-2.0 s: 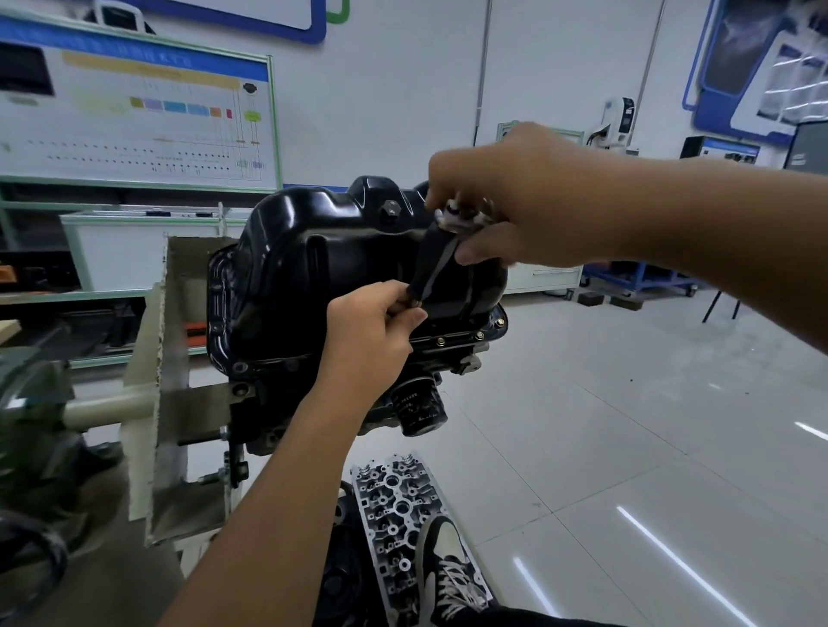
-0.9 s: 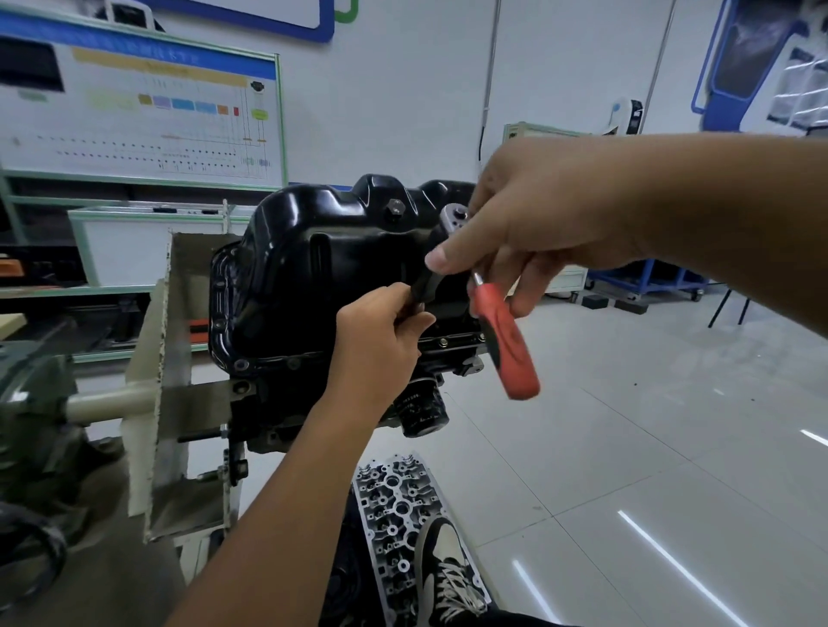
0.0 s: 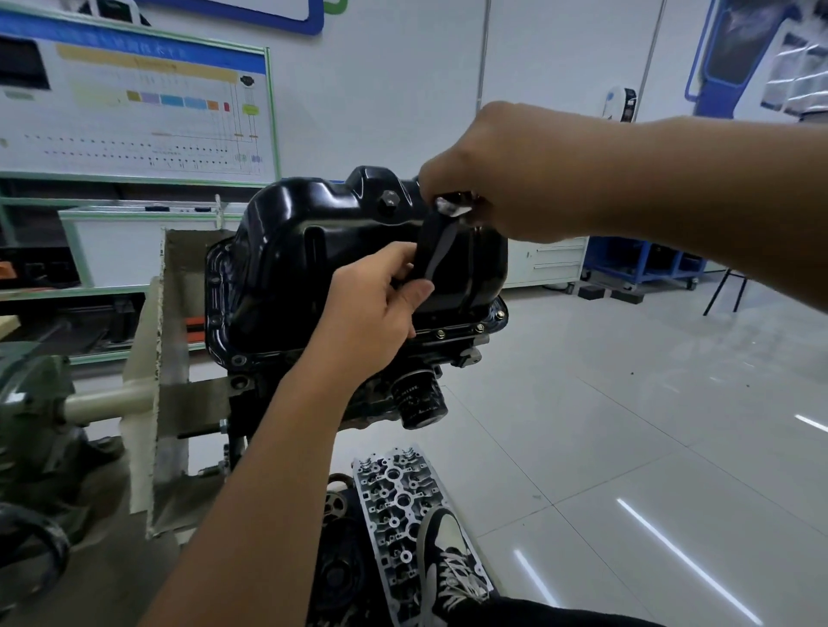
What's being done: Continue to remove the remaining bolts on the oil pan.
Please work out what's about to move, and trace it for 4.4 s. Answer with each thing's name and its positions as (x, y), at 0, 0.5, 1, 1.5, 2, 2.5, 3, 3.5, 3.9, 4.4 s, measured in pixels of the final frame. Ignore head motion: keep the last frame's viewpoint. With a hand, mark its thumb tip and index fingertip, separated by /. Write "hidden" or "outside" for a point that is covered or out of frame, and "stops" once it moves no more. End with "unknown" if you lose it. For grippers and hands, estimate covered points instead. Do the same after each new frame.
red-handled ratchet wrench: (463, 207) (456, 203) (465, 192) (460, 198) (447, 188) (451, 185) (435, 183) (515, 222) (510, 220) (516, 183)
black-handled socket driver: (423, 265) (417, 263) (419, 262) (416, 268) (411, 257) (413, 257) (406, 258) (409, 261) stops
left hand: (420, 283)/(433, 259) (429, 279)/(433, 263) (423, 280)/(434, 261) (434, 281)/(430, 281) (423, 275)/(431, 262) (429, 273)/(433, 266) (416, 277)/(423, 264) (422, 282)/(416, 280) (422, 284)/(422, 278) (421, 291)/(414, 282)
right hand: (476, 209)/(461, 203) (450, 234)/(422, 219) (494, 188)/(476, 203) (487, 198)/(472, 212) (476, 185)/(461, 198) (465, 207)/(464, 205) (451, 201)/(462, 194) (446, 231)/(449, 218) (456, 225)/(413, 213) (442, 109)/(410, 112)

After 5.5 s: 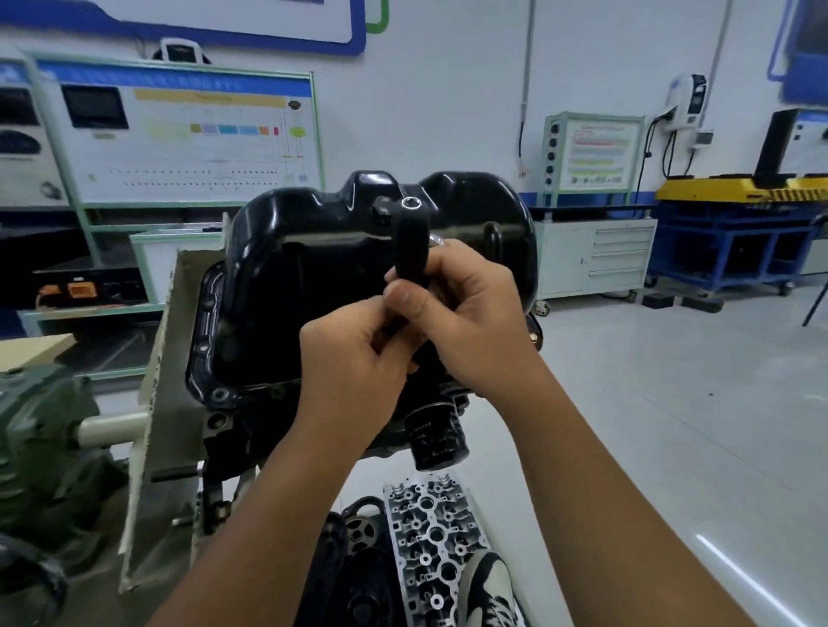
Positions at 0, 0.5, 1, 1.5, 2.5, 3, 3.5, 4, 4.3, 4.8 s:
red-handled ratchet wrench: (440, 246) (447, 277) (460, 323) (447, 314) (442, 301) (467, 306) (467, 307) (465, 328) (469, 349) (463, 349)
black-handled socket driver: (409, 274) (412, 276) (420, 278) (404, 274) (390, 278) (421, 278) (423, 281) (401, 277) (407, 282) (405, 274)
right hand: (391, 291)/(396, 283) (394, 304)/(402, 287) (400, 292)/(410, 285) (388, 297)/(397, 281) (388, 291)/(385, 274) (396, 294)/(411, 270) (394, 294)/(407, 270) (401, 291)/(407, 277) (394, 294)/(392, 280) (397, 287)/(395, 285)

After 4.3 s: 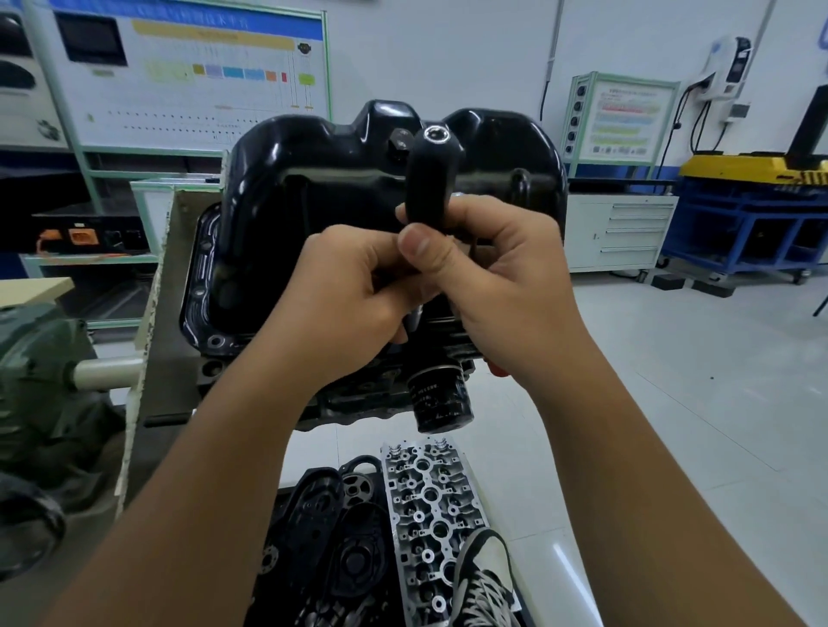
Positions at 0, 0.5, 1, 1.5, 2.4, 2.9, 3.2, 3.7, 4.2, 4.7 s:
red-handled ratchet wrench: (489, 304) (482, 304) (484, 289) (488, 295) (481, 325) (490, 323) (492, 331) (499, 331) (491, 330) (479, 352)
black-handled socket driver: (424, 225) (422, 217) (438, 228) (446, 236) (444, 228) (456, 229) (450, 228) (451, 231) (452, 229) (442, 224)
left hand: (433, 273)/(442, 287) (422, 275)/(423, 286) (442, 273)/(448, 278) (448, 282)/(437, 286) (433, 280)/(447, 295) (448, 270)/(464, 288) (444, 269)/(470, 285) (451, 269)/(447, 281) (442, 272)/(456, 278) (431, 274)/(437, 276)
right hand: (410, 237)/(407, 222) (412, 230)/(410, 228) (407, 240)/(411, 224) (405, 253)/(419, 232) (418, 249)/(414, 224) (416, 249)/(420, 230) (422, 245)/(422, 222) (423, 250)/(430, 223) (426, 241)/(429, 219) (433, 236)/(417, 229)

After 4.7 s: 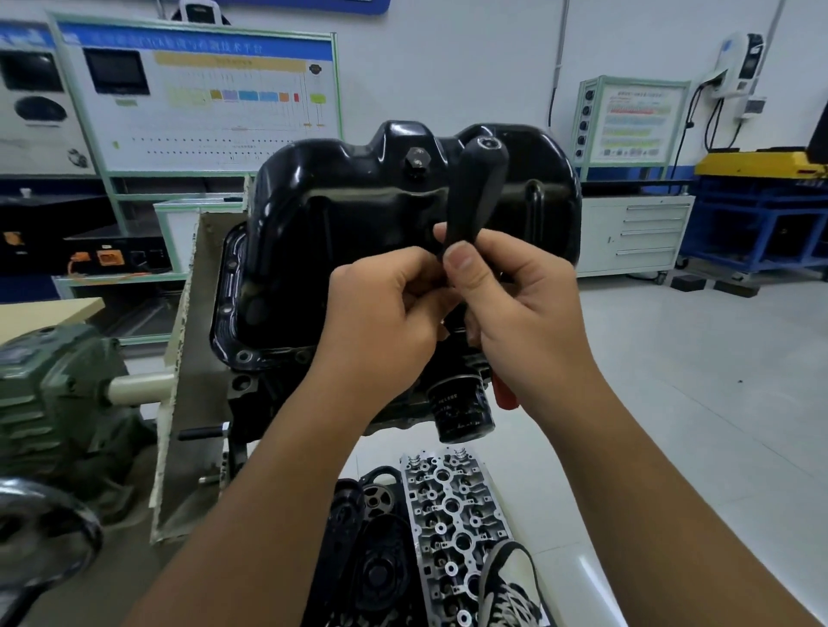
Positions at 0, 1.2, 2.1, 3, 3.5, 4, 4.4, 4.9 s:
red-handled ratchet wrench: (501, 362) (514, 273) (490, 272) (495, 276) (507, 336) (497, 337) (498, 338) (516, 329)
black-handled socket driver: (459, 238) (462, 247) (442, 239) (454, 250) (495, 245) (495, 247) (507, 252) (499, 251)
left hand: (450, 287)/(456, 288) (453, 293)/(447, 301) (435, 276)/(444, 299) (445, 286)/(449, 300) (428, 302)/(427, 338) (437, 352)/(446, 353) (429, 343)/(434, 350) (421, 337)/(446, 358)
right hand: (452, 250)/(436, 244) (435, 255)/(464, 252) (425, 259)/(433, 242) (425, 258)/(438, 242) (468, 255)/(461, 258) (446, 238)/(458, 245) (455, 236)/(471, 247) (464, 267)/(472, 248)

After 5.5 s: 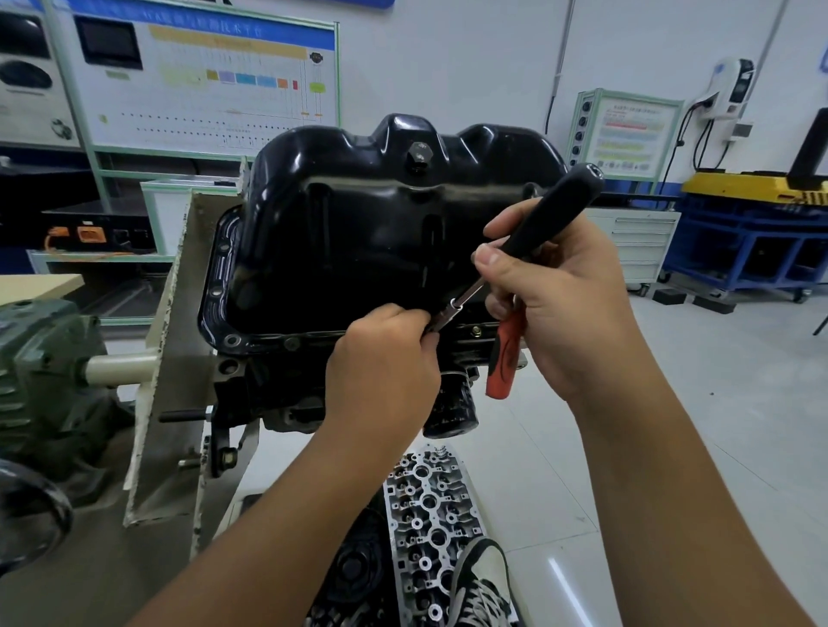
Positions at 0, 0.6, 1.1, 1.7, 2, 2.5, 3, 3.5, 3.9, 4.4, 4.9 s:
red-handled ratchet wrench: (512, 323) (523, 321) (532, 320) (548, 301) (484, 302) outside outside outside outside (303, 523) (511, 500)
black-handled socket driver: (515, 248) (538, 243) (552, 247) (561, 243) (500, 214) outside outside outside outside (258, 401) (388, 403)
small metal oil pan bolt: hidden hidden (439, 330) (430, 298) (344, 308) outside hidden hidden hidden hidden hidden
left hand: (432, 326)/(427, 328) (442, 328)/(435, 331) (438, 331)/(439, 326) (425, 308)/(433, 293) (343, 323)/(363, 298) outside unknown
right hand: (476, 258)/(490, 237) (498, 250)/(513, 232) (517, 252)/(538, 236) (545, 226)/(566, 222) (467, 198)/(495, 179) outside outside outside outside (294, 413)/(291, 388) (495, 406)/(495, 415)

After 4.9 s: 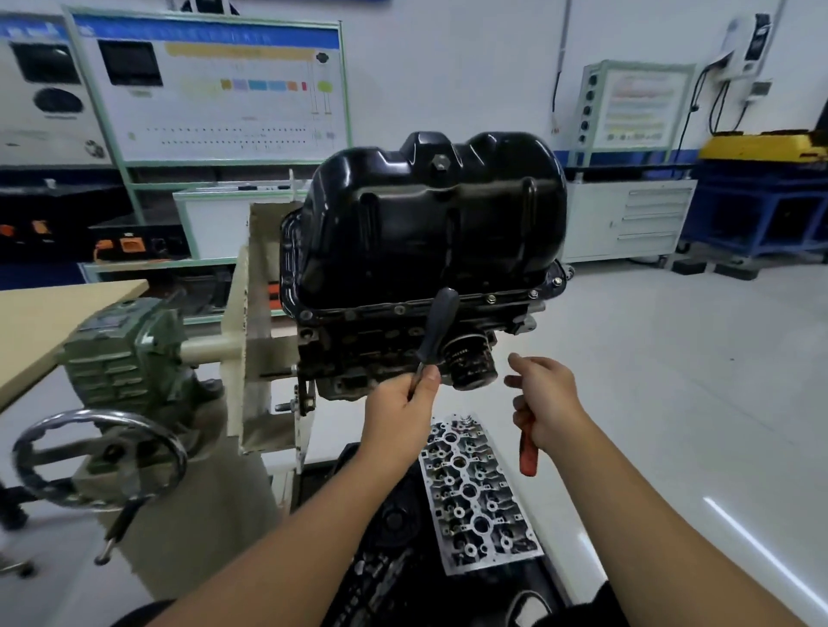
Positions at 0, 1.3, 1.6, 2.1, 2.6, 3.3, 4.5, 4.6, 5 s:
red-handled ratchet wrench: (528, 433) (563, 278) (554, 281) (639, 257) (594, 261) (638, 229) (657, 201) (652, 206) (671, 200)
black-handled socket driver: (426, 356) (490, 235) (525, 257) (519, 258) (519, 248) (529, 248) stops
left hand: (434, 367)/(415, 407) (504, 266)/(504, 264) (518, 275)/(513, 274) (513, 275)/(498, 282) (512, 272)/(500, 280) stops
right hand: (510, 360)/(511, 368) (575, 235)/(584, 227) (566, 219)/(564, 211) (648, 178)/(646, 197) (595, 184)/(597, 196) (587, 160)/(582, 163) (607, 150)/(561, 153) (593, 159)/(554, 162) (582, 169)/(554, 177)

